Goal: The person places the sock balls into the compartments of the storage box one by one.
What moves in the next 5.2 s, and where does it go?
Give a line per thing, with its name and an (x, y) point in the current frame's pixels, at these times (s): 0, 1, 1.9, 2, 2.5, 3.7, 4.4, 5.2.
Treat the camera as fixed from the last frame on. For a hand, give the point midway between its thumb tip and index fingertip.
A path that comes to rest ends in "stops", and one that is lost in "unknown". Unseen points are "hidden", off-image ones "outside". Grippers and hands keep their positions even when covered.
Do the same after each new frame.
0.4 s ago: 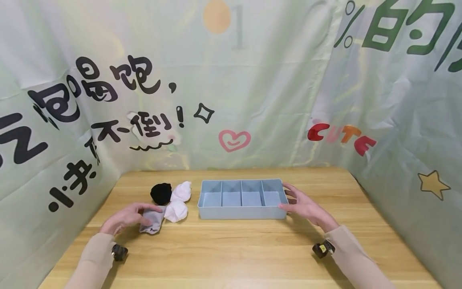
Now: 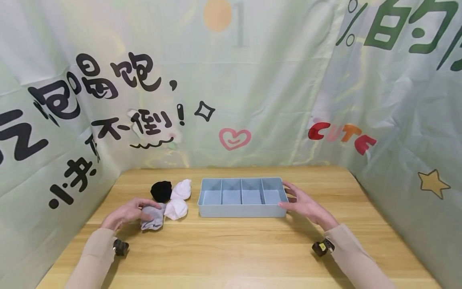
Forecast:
gray sock ball: (152, 218) (156, 206) (175, 188) (178, 187) (188, 186) (207, 187) (211, 192) (209, 196)
left hand: (159, 216) (161, 203) (179, 185) (183, 184) (193, 183) (210, 182) (215, 187) (207, 186)

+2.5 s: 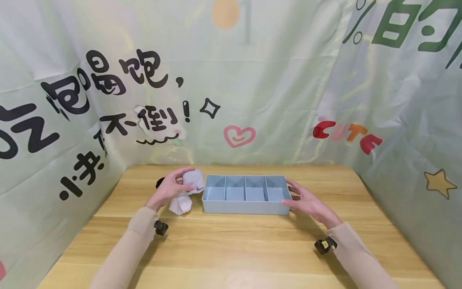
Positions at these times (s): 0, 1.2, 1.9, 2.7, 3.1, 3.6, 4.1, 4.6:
gray sock ball: (193, 181) (211, 183) (215, 188) (214, 193) stops
left hand: (198, 179) (215, 178) (220, 184) (211, 183) (195, 186) (186, 191) (186, 198) (189, 203)

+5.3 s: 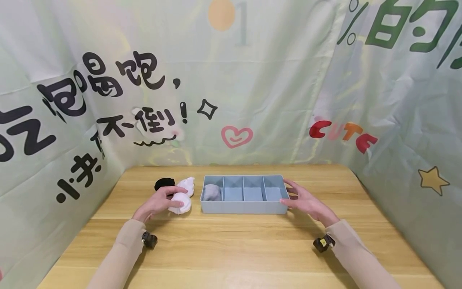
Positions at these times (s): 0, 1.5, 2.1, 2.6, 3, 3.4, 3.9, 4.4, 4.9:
round white sock ball: (180, 203) (200, 183) (210, 181) (219, 179) (226, 182) (233, 187) (233, 192) stops
left hand: (188, 200) (205, 178) (214, 177) (223, 176) (231, 179) (239, 184) (239, 185) (237, 181) (225, 173)

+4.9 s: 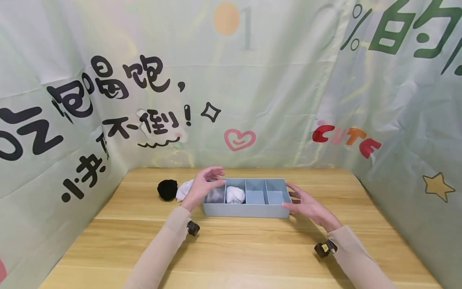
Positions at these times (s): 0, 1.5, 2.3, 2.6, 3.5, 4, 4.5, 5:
black sock ball: (167, 189) (167, 189) (167, 189) (169, 189) (167, 190) (172, 184) (183, 182) (196, 178)
left hand: (228, 176) (170, 175) (175, 181) (177, 184) (176, 184) (180, 177) (192, 176) (204, 171)

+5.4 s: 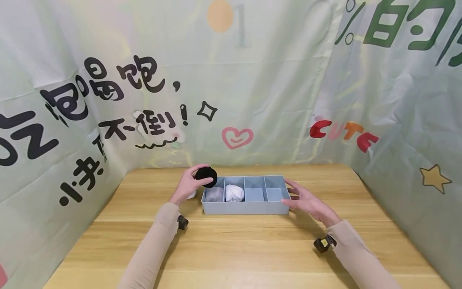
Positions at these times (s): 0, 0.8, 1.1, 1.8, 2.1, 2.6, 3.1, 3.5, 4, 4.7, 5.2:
black sock ball: (206, 177) (229, 179) (237, 180) (252, 188) (253, 189) (254, 194) stops
left hand: (213, 172) (237, 172) (246, 174) (264, 183) (264, 185) (264, 184) (260, 180) (247, 180) (225, 179) (202, 178) (192, 178)

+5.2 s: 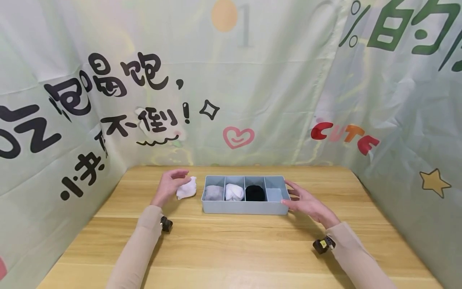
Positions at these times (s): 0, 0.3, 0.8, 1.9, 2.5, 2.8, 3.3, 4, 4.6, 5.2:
pointed white sock ball: (186, 189) (186, 189) (186, 188) (189, 182) (196, 178) (202, 176) (211, 174) (230, 177) (245, 179) (258, 181)
left hand: (193, 176) (192, 180) (195, 182) (197, 177) (204, 171) (209, 170) (218, 169) (237, 173) (252, 173) (263, 176)

